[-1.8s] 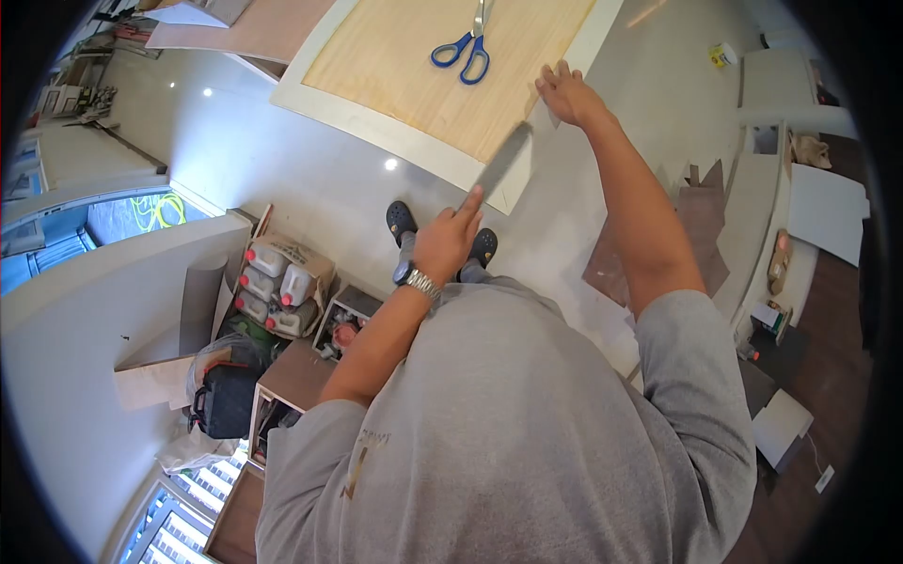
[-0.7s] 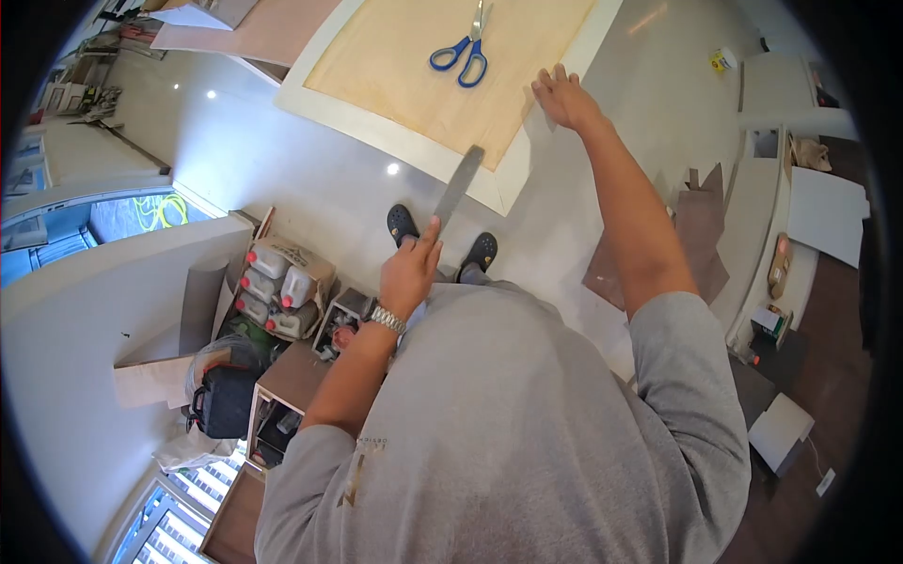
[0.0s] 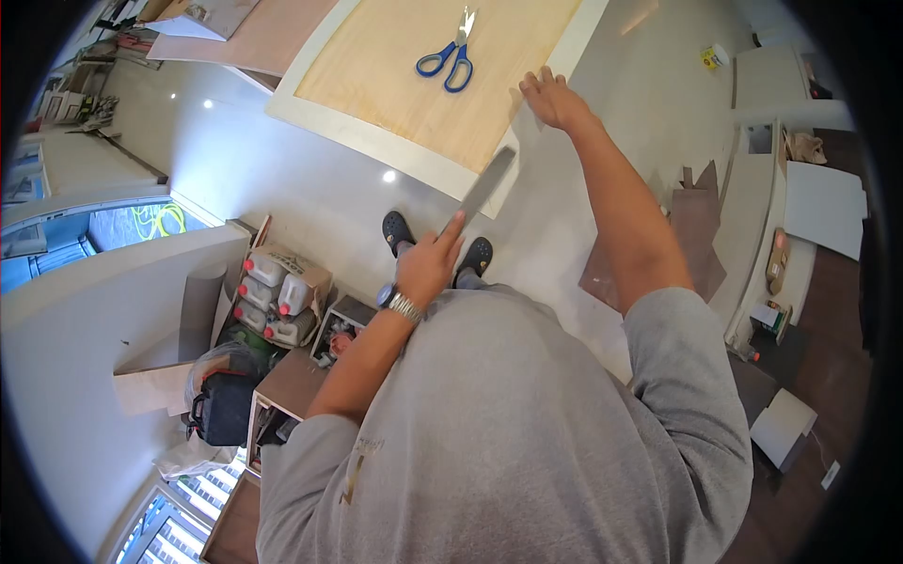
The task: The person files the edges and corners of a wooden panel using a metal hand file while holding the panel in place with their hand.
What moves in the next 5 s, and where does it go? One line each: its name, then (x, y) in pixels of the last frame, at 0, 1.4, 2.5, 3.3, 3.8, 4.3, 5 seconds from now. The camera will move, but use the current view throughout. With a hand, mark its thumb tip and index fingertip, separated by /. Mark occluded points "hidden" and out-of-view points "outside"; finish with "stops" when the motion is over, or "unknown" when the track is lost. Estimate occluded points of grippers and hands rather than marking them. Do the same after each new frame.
metal hand file: (484, 185) (477, 215) (467, 205) (501, 181) (505, 168) (505, 177) (494, 201)
left hand: (456, 243)/(458, 211) (459, 271)/(458, 240) (450, 263)/(445, 233) (515, 239)/(498, 215) (518, 232)/(501, 207) (517, 236)/(499, 211) (509, 263)/(492, 240)
right hand: (524, 83)/(530, 70) (522, 83)/(529, 73) (529, 74)/(539, 61) (532, 78)/(542, 54) unknown

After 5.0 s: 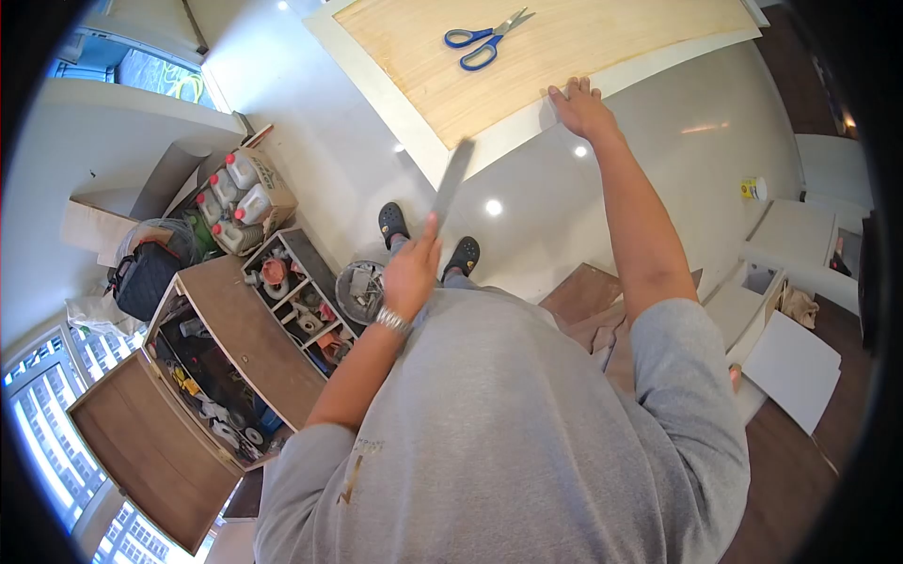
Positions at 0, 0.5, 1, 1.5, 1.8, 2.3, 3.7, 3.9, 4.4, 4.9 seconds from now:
metal hand file: (451, 180) (461, 161) (469, 160) (433, 168) (460, 158) (430, 163) (449, 146) (443, 147) (424, 152) (443, 153)
left hand: (438, 246)/(432, 216) (446, 226)/(439, 196) (448, 218)/(446, 186) (417, 228)/(414, 196) (433, 214)/(433, 182) (397, 214)/(405, 184) (411, 195)/(422, 164) (401, 198)/(409, 168) (392, 204)/(399, 175) (407, 205)/(416, 175)

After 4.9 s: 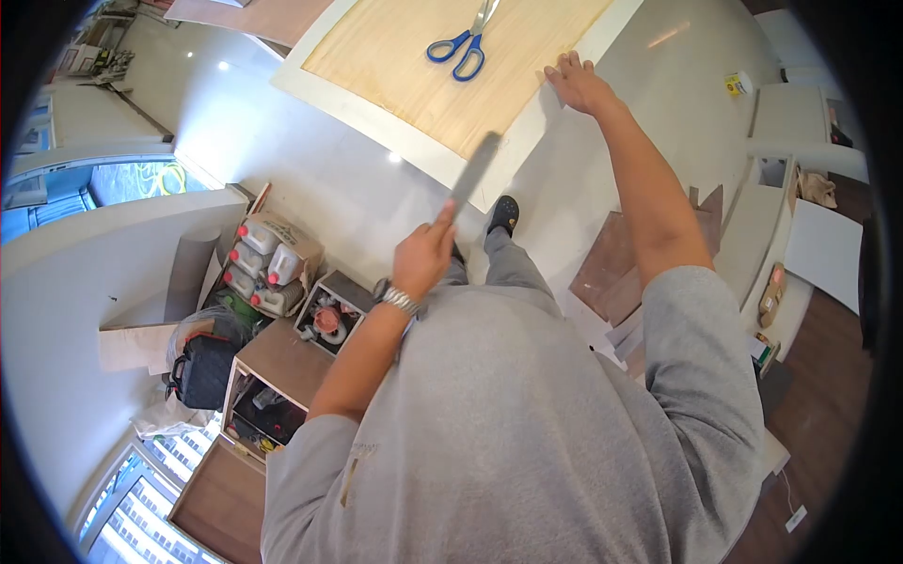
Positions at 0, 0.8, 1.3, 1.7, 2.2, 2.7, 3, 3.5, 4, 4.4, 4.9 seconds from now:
metal hand file: (473, 172) (461, 188) (479, 173) (385, 227) (348, 321) (361, 359) (343, 318) (391, 258) (403, 271) (429, 267) (428, 282)
left hand: (455, 232)/(454, 202) (444, 249)/(442, 219) (456, 233)/(456, 203) (384, 278)/(357, 252) (367, 354)/(354, 346) (391, 386)/(383, 380) (374, 353)/(367, 350) (396, 302)/(380, 291) (424, 318)/(409, 310) (455, 314)/(439, 308) (453, 317)/(440, 313)

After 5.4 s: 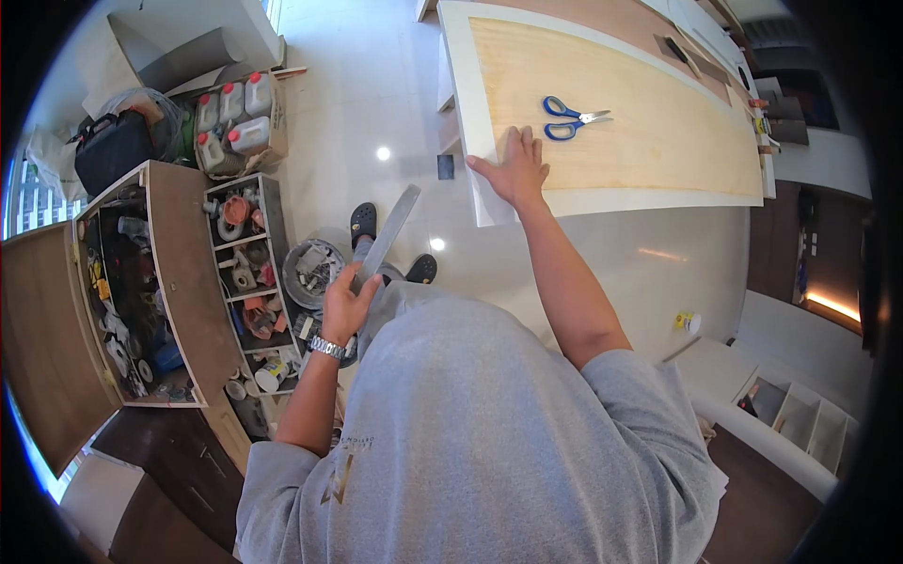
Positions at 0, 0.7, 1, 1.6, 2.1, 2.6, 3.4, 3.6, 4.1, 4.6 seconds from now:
metal hand file: (388, 234) (445, 219) (474, 207) (503, 206) (493, 206) (477, 202) (495, 197) (486, 189) (491, 191) (515, 203)
left hand: (377, 279)/(364, 264) (420, 266)/(413, 231) (438, 251)/(447, 224) (462, 247)/(472, 222) (455, 243)/(467, 218) (438, 248)/(450, 224) (454, 233)/(467, 209) (457, 228)/(471, 204) (450, 227)/(465, 205) (469, 228)/(487, 208)
right hand: (468, 163)/(518, 129) (514, 181)/(552, 152) (575, 177)/(602, 170) unknown

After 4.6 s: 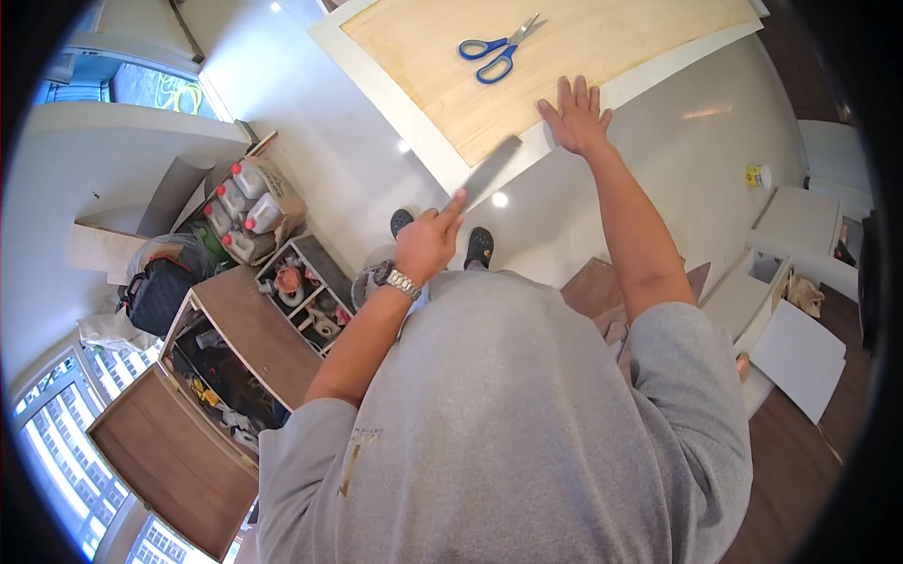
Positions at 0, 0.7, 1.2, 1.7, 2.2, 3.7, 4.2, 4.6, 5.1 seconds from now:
metal hand file: (485, 172) (466, 173) (369, 229) (413, 222) (478, 191) (386, 273) (359, 277) (313, 247) (281, 141)
left hand: (454, 220)/(460, 192) (440, 228)/(444, 198) (377, 280)/(349, 255) (415, 269)/(395, 242) (457, 242)/(456, 214) (400, 313)/(373, 296) (374, 315)/(358, 304) (323, 286)/(311, 275) (279, 182)/(270, 169)

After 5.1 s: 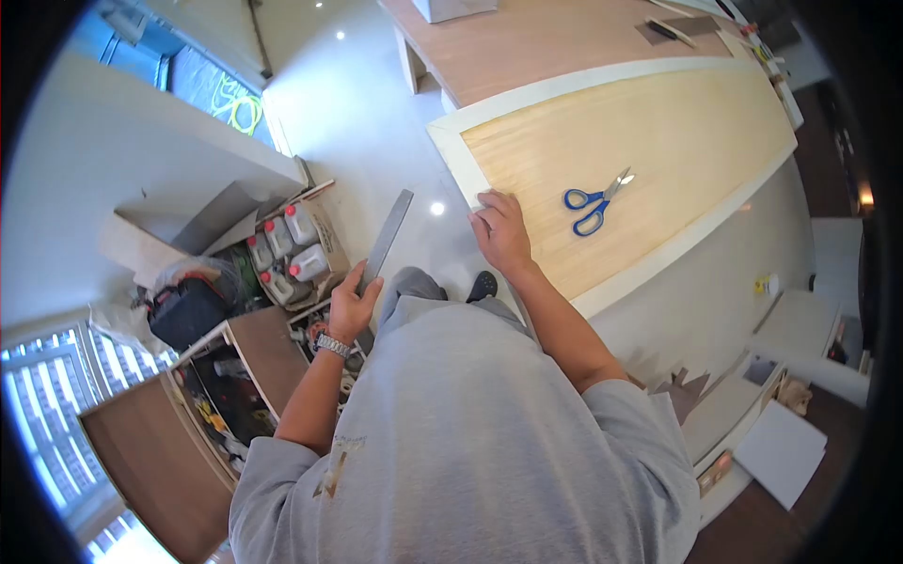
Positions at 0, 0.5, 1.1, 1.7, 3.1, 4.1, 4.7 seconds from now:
metal hand file: (385, 238) (371, 183) (415, 154) (438, 145) (464, 151) (487, 169) (454, 161)
left hand: (380, 281)/(367, 261) (343, 215)/(345, 193) (371, 172)/(391, 150) (392, 165)/(413, 148) (420, 170)/(441, 153) (441, 182)/(463, 166) (407, 181)/(429, 163)
right hand: (474, 219)/(477, 210) (439, 160)/(444, 144) (522, 228)/(533, 234) (531, 234)/(558, 240) unknown

